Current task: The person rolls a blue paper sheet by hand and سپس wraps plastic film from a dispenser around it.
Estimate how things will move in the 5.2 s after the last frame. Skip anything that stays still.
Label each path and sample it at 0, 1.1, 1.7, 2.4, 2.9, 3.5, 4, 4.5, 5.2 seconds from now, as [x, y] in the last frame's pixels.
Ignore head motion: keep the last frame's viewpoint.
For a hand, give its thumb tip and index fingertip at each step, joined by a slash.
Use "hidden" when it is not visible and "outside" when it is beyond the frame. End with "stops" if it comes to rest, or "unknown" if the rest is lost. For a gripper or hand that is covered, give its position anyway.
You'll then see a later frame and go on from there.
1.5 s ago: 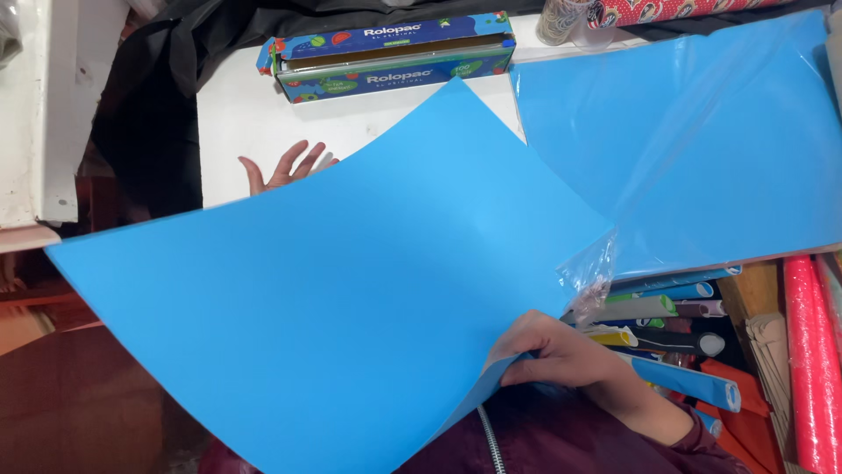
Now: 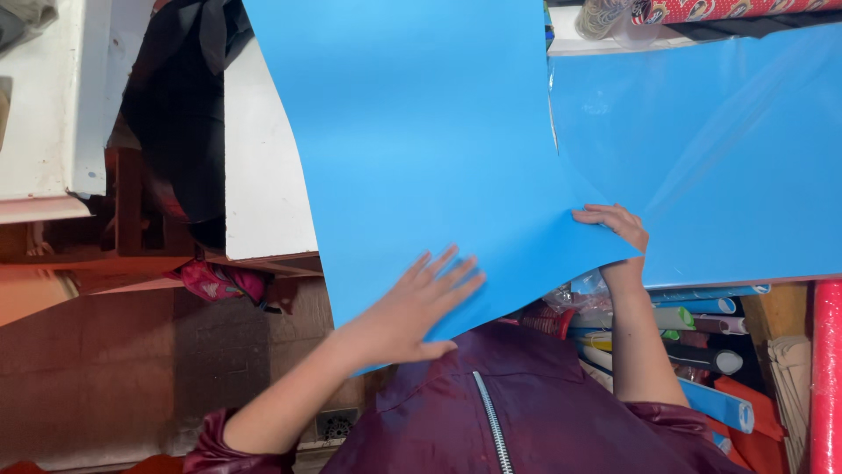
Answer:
blue paper sheet: [421, 165] [463, 139] [463, 130] [461, 132] stops
left hand: [453, 346]/[485, 279] [441, 269]/[449, 257] [464, 223]/[446, 230] [415, 267]/[407, 267] [377, 249]/[378, 244] [467, 227]/[450, 235] [453, 247]/[459, 222] [441, 250]/[417, 238] [432, 232]/[401, 232]
right hand: [590, 220]/[580, 214] [527, 256]/[525, 253] [533, 211]/[544, 222] [544, 259]/[545, 258] [582, 238]/[585, 237] [491, 261]/[492, 227] [489, 248]/[489, 233] [494, 238]/[510, 234] [494, 211]/[517, 232]

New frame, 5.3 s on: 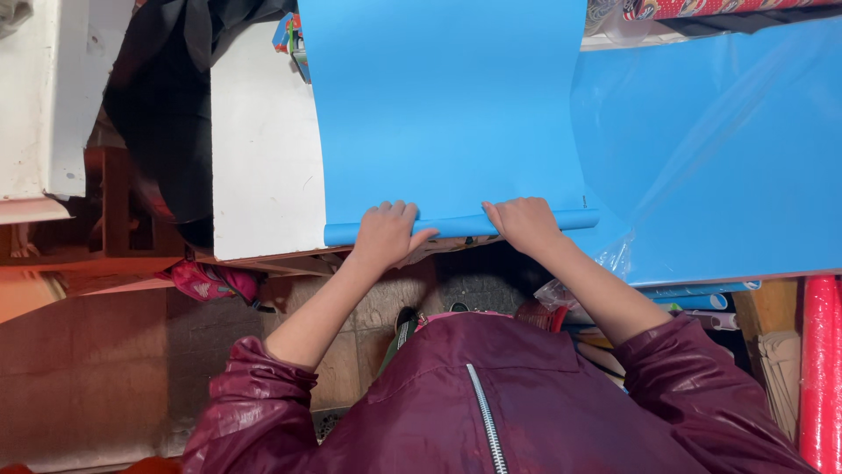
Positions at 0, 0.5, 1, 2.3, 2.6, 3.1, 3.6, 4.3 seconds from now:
blue paper sheet: [447, 121] [442, 117] [442, 115] [433, 110] [437, 110] [428, 112] [435, 114] [406, 120]
left hand: [436, 230]/[408, 222] [460, 235]/[447, 211] [460, 229]/[439, 207] [454, 209]/[432, 197] [453, 208]/[430, 195] [450, 210]/[431, 195] [442, 215]/[431, 199] [426, 217]/[421, 212]
right hand: [485, 205]/[509, 228] [470, 240]/[488, 210] [473, 210]/[492, 206] [466, 209]/[486, 188] [465, 206]/[491, 191] [461, 210]/[470, 181] [470, 212]/[481, 192] [487, 199]/[474, 175]

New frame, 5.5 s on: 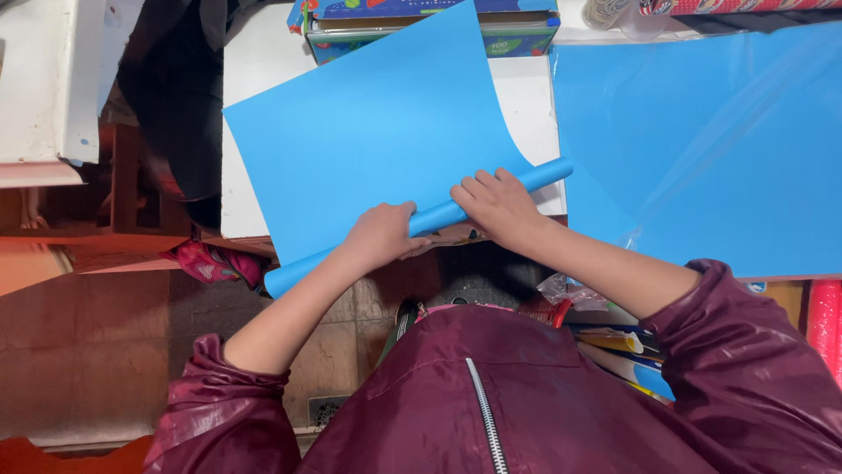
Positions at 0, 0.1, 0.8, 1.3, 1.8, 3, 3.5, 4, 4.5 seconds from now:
blue paper sheet: [388, 151] [390, 153] [395, 185] [392, 195] [369, 202] [405, 266] [405, 284] [407, 259] [415, 264]
left hand: [423, 242]/[409, 224] [427, 247]/[411, 225] [410, 255]/[404, 234] [399, 251]/[399, 247] [373, 240]/[377, 244] [411, 297]/[394, 260] [421, 292]/[401, 261] [426, 286]/[407, 263] [433, 298]/[417, 261]
right hand: [470, 215]/[463, 195] [476, 216]/[465, 196] [466, 253]/[454, 204] [463, 256]/[456, 224] [472, 220]/[450, 198] [485, 295]/[475, 244] [474, 274]/[468, 222] [466, 257]/[470, 215] [482, 273]/[477, 234]

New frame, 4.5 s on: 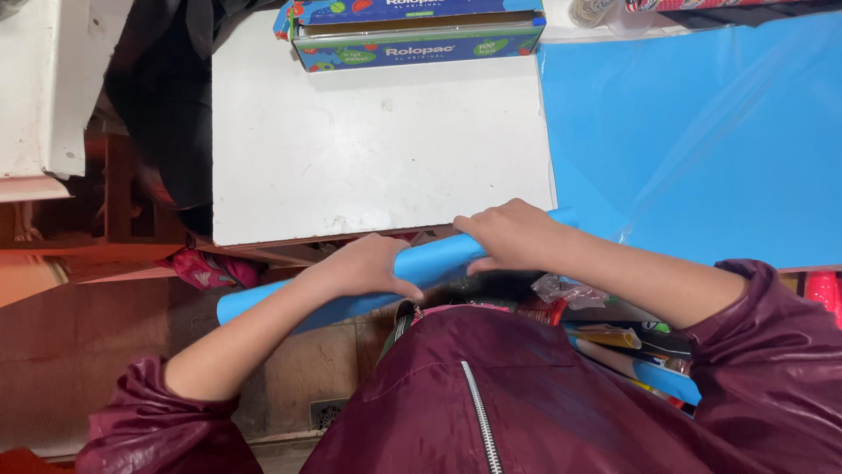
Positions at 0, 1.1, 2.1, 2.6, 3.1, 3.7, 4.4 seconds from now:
blue paper sheet: [408, 266] [429, 255] [460, 268] [509, 226] [574, 166] [615, 61] [599, 46]
left hand: [425, 300]/[410, 263] [420, 281]/[410, 251] [464, 289]/[452, 280] [358, 241]/[359, 229] [384, 175]/[373, 167] [456, 79]/[460, 54] [539, 33]/[540, 27]
right hand: [475, 273]/[468, 234] [525, 210]/[508, 193] [477, 285]/[458, 238] [563, 239]/[545, 212] [601, 186]/[591, 163] [605, 96]/[602, 86] [580, 73]/[590, 82]

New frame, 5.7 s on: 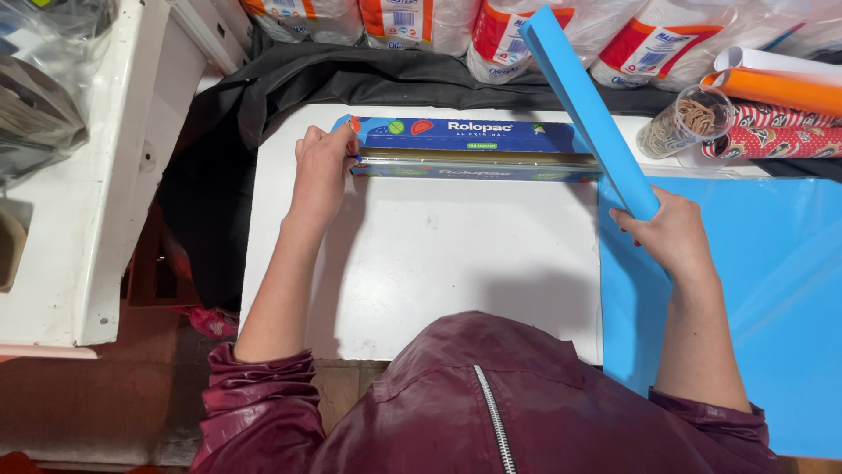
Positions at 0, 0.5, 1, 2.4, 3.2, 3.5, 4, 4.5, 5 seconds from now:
blue paper sheet: [631, 187] [646, 145] [630, 167] [615, 171] [629, 146] [630, 143] [659, 119] [724, 112] [771, 75]
clear plastic film: [474, 161] [485, 162] [489, 164] [487, 164] [483, 163] [484, 161] [487, 145] [493, 133] [505, 90]
left hand: [335, 166]/[352, 157] [367, 146]/[351, 145] [371, 157]/[360, 151] [362, 151]/[365, 140] [367, 150]/[363, 136] [367, 148]/[362, 134] [363, 128]/[356, 111] [348, 102]/[331, 90] [328, 48]/[309, 33]
right hand: [615, 216]/[628, 221] [615, 158]/[622, 161] [619, 185]/[628, 168] [620, 201]/[597, 171] [604, 157]/[609, 158] [605, 153]/[612, 150] [615, 136]/[625, 134] [657, 110]/[684, 117] [726, 46]/[757, 60]

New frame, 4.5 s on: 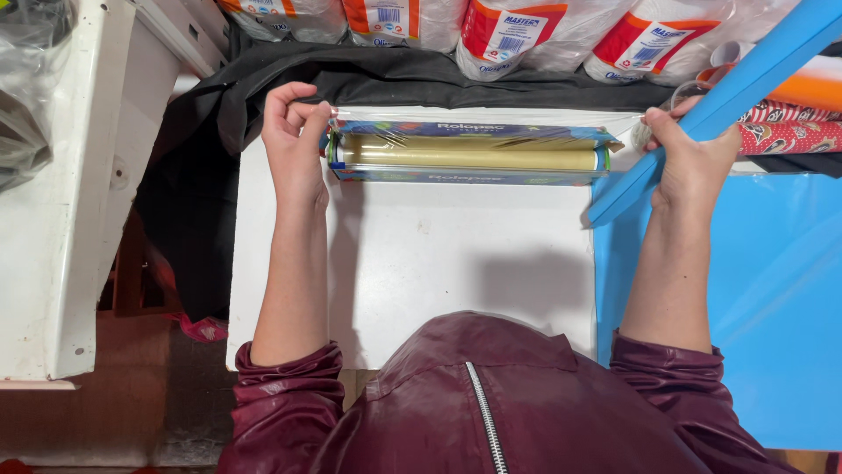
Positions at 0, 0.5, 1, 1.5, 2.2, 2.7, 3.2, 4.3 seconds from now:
blue paper sheet: [717, 111] [766, 73] [781, 219] [691, 279] [614, 275] [582, 269] [593, 273] [536, 265]
clear plastic film: [480, 134] [491, 90] [487, 194] [470, 238] stops
left hand: [327, 106]/[308, 94] [300, 53]/[278, 37] [313, 216]/[294, 205] [334, 290]/[330, 283] [343, 293]/[341, 285] [347, 286]/[354, 283] [349, 285]/[353, 281] [356, 280]/[312, 262]
right hand: [648, 108]/[676, 115] [720, 42]/[751, 58] [699, 207]/[727, 218] [628, 286]/[651, 292] [599, 291]/[610, 291] [573, 291]/[586, 282] [581, 289]/[594, 288] [545, 294]/[544, 265]

